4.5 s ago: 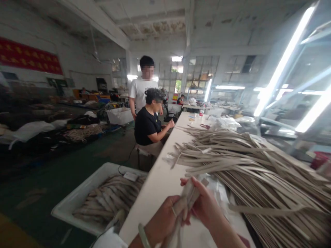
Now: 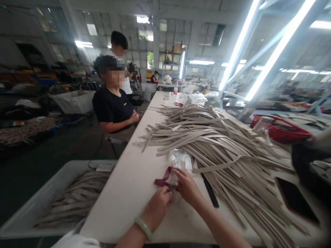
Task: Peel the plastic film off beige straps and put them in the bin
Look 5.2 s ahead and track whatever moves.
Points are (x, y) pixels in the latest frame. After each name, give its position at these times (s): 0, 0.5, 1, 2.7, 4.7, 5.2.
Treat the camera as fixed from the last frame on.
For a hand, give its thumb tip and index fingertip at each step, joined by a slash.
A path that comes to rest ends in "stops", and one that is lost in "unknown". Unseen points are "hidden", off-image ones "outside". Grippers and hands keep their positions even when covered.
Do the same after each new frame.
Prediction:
beige strap: (228, 163) (228, 163) (228, 163) (199, 169) (192, 178) (182, 177)
clear plastic film sleeve: (173, 179) (162, 177) (106, 216) outside outside outside
right hand: (181, 182)/(172, 170) (178, 154)/(179, 151) (172, 171)/(171, 168) (180, 178)/(177, 178) (175, 177)/(164, 180) (172, 178)/(164, 178)

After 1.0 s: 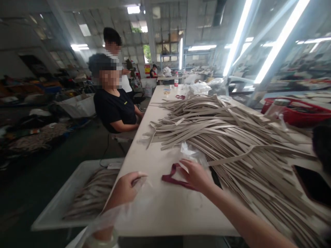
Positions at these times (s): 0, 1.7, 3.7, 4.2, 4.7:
beige strap: (247, 152) (205, 164) (198, 174) (187, 173) (185, 177)
clear plastic film sleeve: (114, 216) outside (141, 246) outside outside
left hand: (145, 180)/(144, 176) (174, 210)/(167, 217) (172, 203)/(174, 216) (173, 200)/(176, 217) (173, 200)/(175, 214)
right hand: (178, 167)/(176, 163) (185, 175)/(181, 176) (180, 173)/(169, 177) (177, 174)/(169, 174) unknown

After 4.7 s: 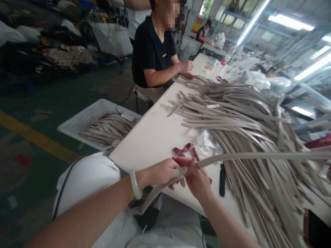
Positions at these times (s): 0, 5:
beige strap: (207, 162) (173, 195)
clear plastic film sleeve: (153, 197) (168, 165)
left hand: (190, 175)/(184, 185) (164, 138)/(169, 151)

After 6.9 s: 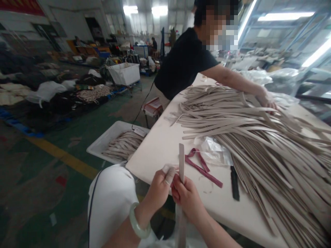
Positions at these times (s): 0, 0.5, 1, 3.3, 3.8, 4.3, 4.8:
beige strap: (181, 193) (179, 189) (174, 204) (121, 146) hidden hidden hidden
clear plastic film sleeve: (171, 175) (163, 175) (171, 194) hidden hidden hidden hidden
left hand: (175, 164)/(181, 170) (168, 170)/(179, 171) (171, 166)/(179, 171) (116, 149)/(118, 150) (120, 146)/(124, 145) (184, 169)/(192, 161) (183, 164)/(184, 168)

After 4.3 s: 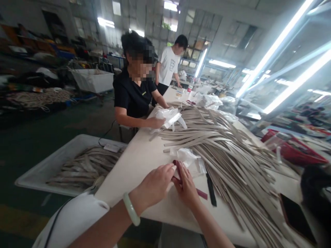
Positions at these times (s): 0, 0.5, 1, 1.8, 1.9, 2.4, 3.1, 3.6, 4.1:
clear plastic film sleeve: (178, 171) (175, 175) (175, 177) (186, 177) (187, 178) (189, 176) (166, 171) (168, 212) (167, 201)
left hand: (170, 185)/(177, 176) (167, 180)/(169, 184) (167, 167)/(170, 166) (180, 165)/(185, 164) (180, 165)/(186, 164) (180, 165)/(186, 163) (163, 167)/(165, 167) (163, 196)/(163, 190) (167, 176)/(159, 183)
right hand: (176, 178)/(178, 163) (172, 184)/(167, 179) (206, 153)/(207, 140) (206, 125)/(203, 114) (208, 124)/(206, 112) (198, 136)/(197, 126) (187, 165)/(187, 148) (163, 177)/(164, 188) (199, 180)/(203, 185)

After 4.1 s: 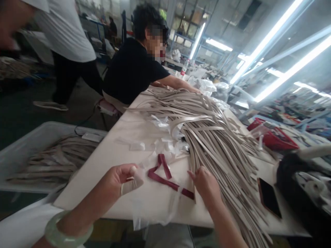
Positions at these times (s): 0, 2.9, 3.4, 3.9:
clear plastic film sleeve: (147, 207) hidden hidden (136, 222)
beige strap: (195, 165) hidden hidden (177, 205)

